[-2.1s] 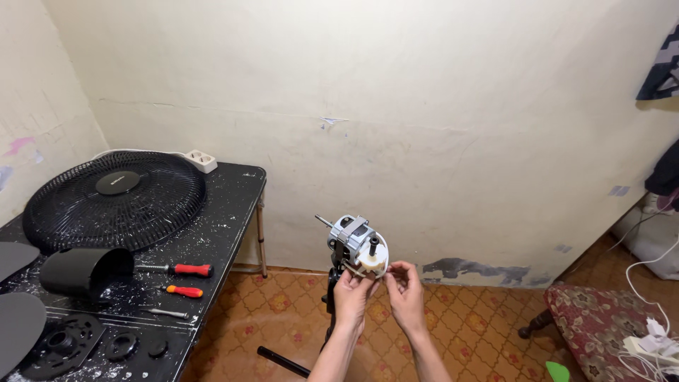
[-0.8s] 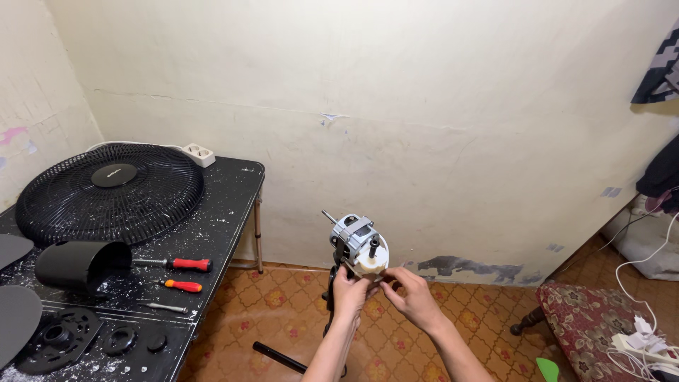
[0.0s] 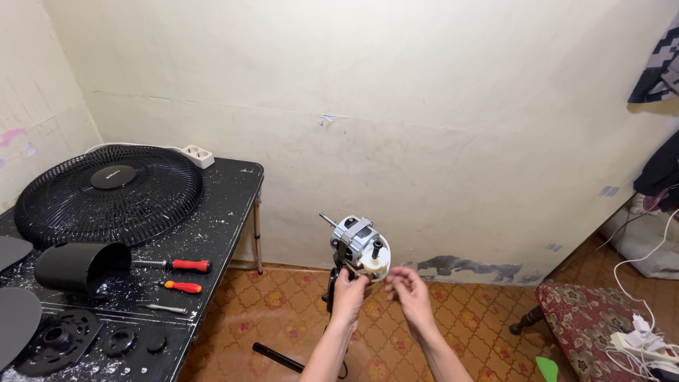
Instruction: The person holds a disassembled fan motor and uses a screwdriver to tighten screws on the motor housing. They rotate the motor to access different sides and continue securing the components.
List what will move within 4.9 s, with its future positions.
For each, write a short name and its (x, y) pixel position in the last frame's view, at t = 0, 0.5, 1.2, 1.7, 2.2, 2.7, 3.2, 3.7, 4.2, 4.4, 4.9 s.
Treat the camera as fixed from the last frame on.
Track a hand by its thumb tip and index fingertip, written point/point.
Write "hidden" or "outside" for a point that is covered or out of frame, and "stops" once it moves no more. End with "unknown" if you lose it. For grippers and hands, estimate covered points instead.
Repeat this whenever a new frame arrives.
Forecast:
silver fan motor with white gearbox: (361, 245) (357, 245) (358, 247) (355, 249) (354, 252) stops
left hand: (370, 273)/(365, 262) (369, 275)/(367, 265) (360, 276)/(367, 275) (363, 278)/(369, 275) (374, 288)/(370, 279) (371, 289)/(370, 279) (370, 288)/(368, 279) (369, 289)/(360, 273) (363, 290)/(367, 280) (366, 292)/(366, 279) (370, 293)/(371, 281)
right hand: (394, 279)/(390, 270) (379, 281)/(372, 277) (385, 279)/(375, 272) (377, 283)/(372, 272) (378, 287)/(370, 276) (378, 290)/(370, 275) (378, 286)/(369, 269) (378, 284)/(374, 274) (380, 289)/(380, 282) (380, 298)/(377, 285) (384, 286)/(379, 278)

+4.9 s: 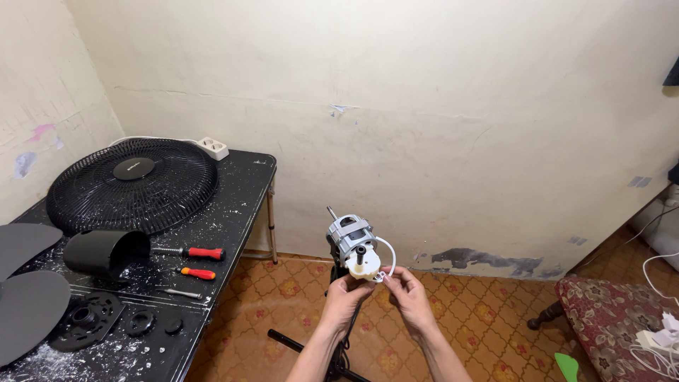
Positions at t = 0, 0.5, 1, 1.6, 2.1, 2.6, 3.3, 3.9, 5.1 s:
left hand: (371, 284)/(373, 272) (373, 287)/(374, 276) (372, 285)/(371, 274) (375, 285)/(374, 278) (370, 284)/(370, 276) (366, 280)/(365, 271) (363, 273)/(361, 265) (369, 274)/(366, 267) (367, 270)/(357, 267)
right hand: (386, 277)/(382, 269) (387, 284)/(384, 277) (386, 287)/(385, 284) (388, 286)/(385, 289) (384, 282)/(381, 283) (381, 290)/(378, 278) (380, 284)/(380, 281) (380, 286)/(384, 287) (377, 274)/(377, 280)

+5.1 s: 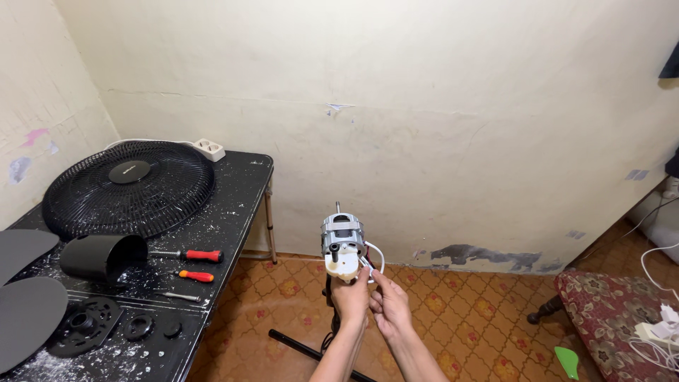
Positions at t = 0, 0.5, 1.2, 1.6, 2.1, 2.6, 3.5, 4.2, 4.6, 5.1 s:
left hand: (366, 268)/(357, 265) (368, 270)/(360, 264) (368, 274)/(363, 265) (372, 281)/(365, 269) (371, 280)/(367, 274) (376, 285)/(367, 273) (374, 298)/(360, 279) (367, 299)/(361, 280) (370, 301)/(363, 285) (371, 299)/(365, 290)
right hand: (377, 272)/(377, 278) (376, 272)/(377, 281) (400, 290)/(393, 284) (392, 282)/(385, 280) (386, 276)/(387, 285) (386, 277)/(386, 282) (380, 285)/(369, 285) (386, 295)/(381, 296) (381, 294)/(375, 294) (385, 293)/(375, 294)

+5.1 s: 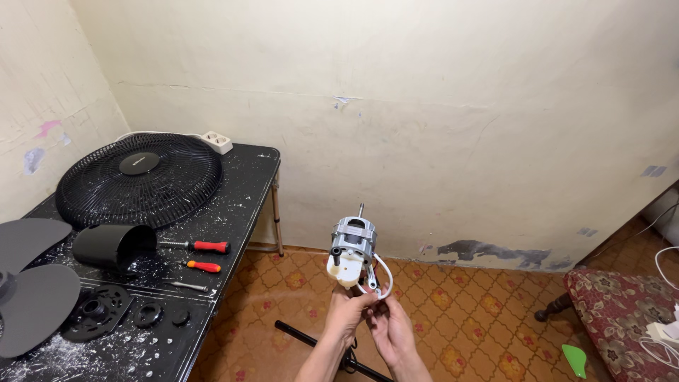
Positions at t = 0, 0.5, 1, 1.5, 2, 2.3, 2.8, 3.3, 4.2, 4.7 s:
silver fan motor with white gearbox: (351, 249) (351, 249) (356, 250) (352, 249) (355, 250) (357, 251) (360, 254) (362, 255) (365, 254) (360, 222)
left hand: (375, 294)/(370, 285) (369, 288)/(368, 278) (373, 282)/(367, 274) (370, 281)/(366, 273) (347, 288)/(339, 274) (352, 285)/(344, 270) (361, 292)/(353, 277) (360, 286)/(360, 284) (368, 288)/(341, 247) (358, 250)/(351, 208)
right hand: (390, 289)/(379, 290) (386, 290)/(383, 296) (386, 290)/(382, 295) (385, 290)/(380, 291) (377, 290)/(375, 293) (373, 291)/(369, 294) (373, 294)/(370, 296) (376, 292)/(374, 293) (372, 291)/(371, 293) (369, 255)/(369, 259)

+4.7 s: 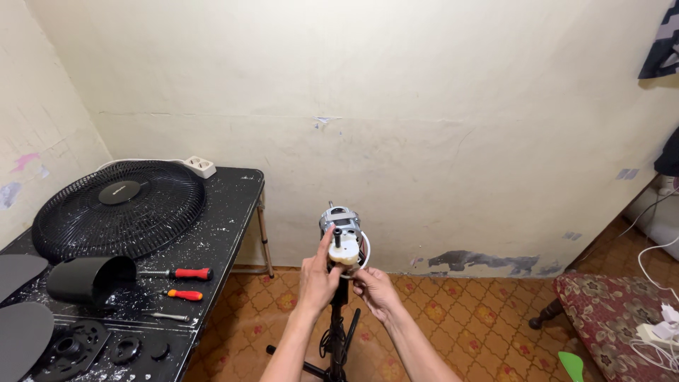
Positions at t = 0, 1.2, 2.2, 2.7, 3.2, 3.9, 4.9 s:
left hand: (341, 265)/(331, 224) (345, 265)/(333, 225) (349, 268)/(341, 236) (346, 272)/(344, 238) (359, 270)/(357, 232) (357, 255)/(357, 240) (359, 256)/(358, 240)
right hand: (354, 269)/(354, 273) (358, 271)/(357, 272) (362, 278)/(357, 274) (367, 270)/(367, 272) (366, 259)/(357, 259) (366, 270)/(360, 263) (364, 278)/(364, 268)

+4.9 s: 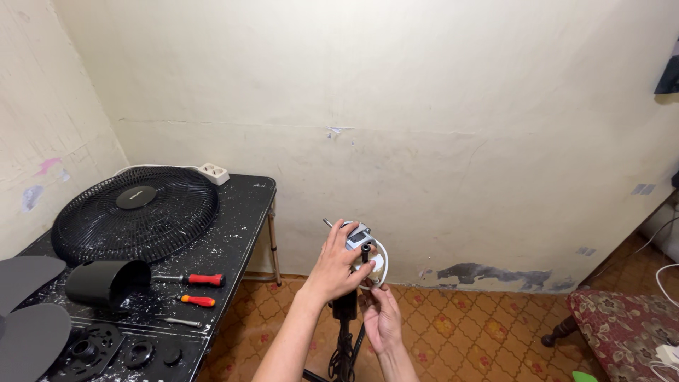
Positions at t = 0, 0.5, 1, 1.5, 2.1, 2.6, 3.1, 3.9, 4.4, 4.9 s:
left hand: (373, 266)/(371, 249) (372, 266)/(372, 249) (373, 267)/(373, 251) (372, 265)/(371, 249) (374, 263)/(371, 250) (374, 260)/(368, 248) (371, 278)/(366, 252) (375, 274)/(361, 248) (358, 293)/(361, 294) (353, 279)/(360, 278)
right hand: (375, 288)/(375, 278) (384, 283)/(374, 275) (385, 280)/(378, 272) (385, 275)/(378, 272) (382, 272)/(378, 263) (382, 268)/(381, 258) (379, 273)/(372, 269) (378, 269)/(371, 257) (380, 275)/(373, 262) (377, 276)/(373, 265)

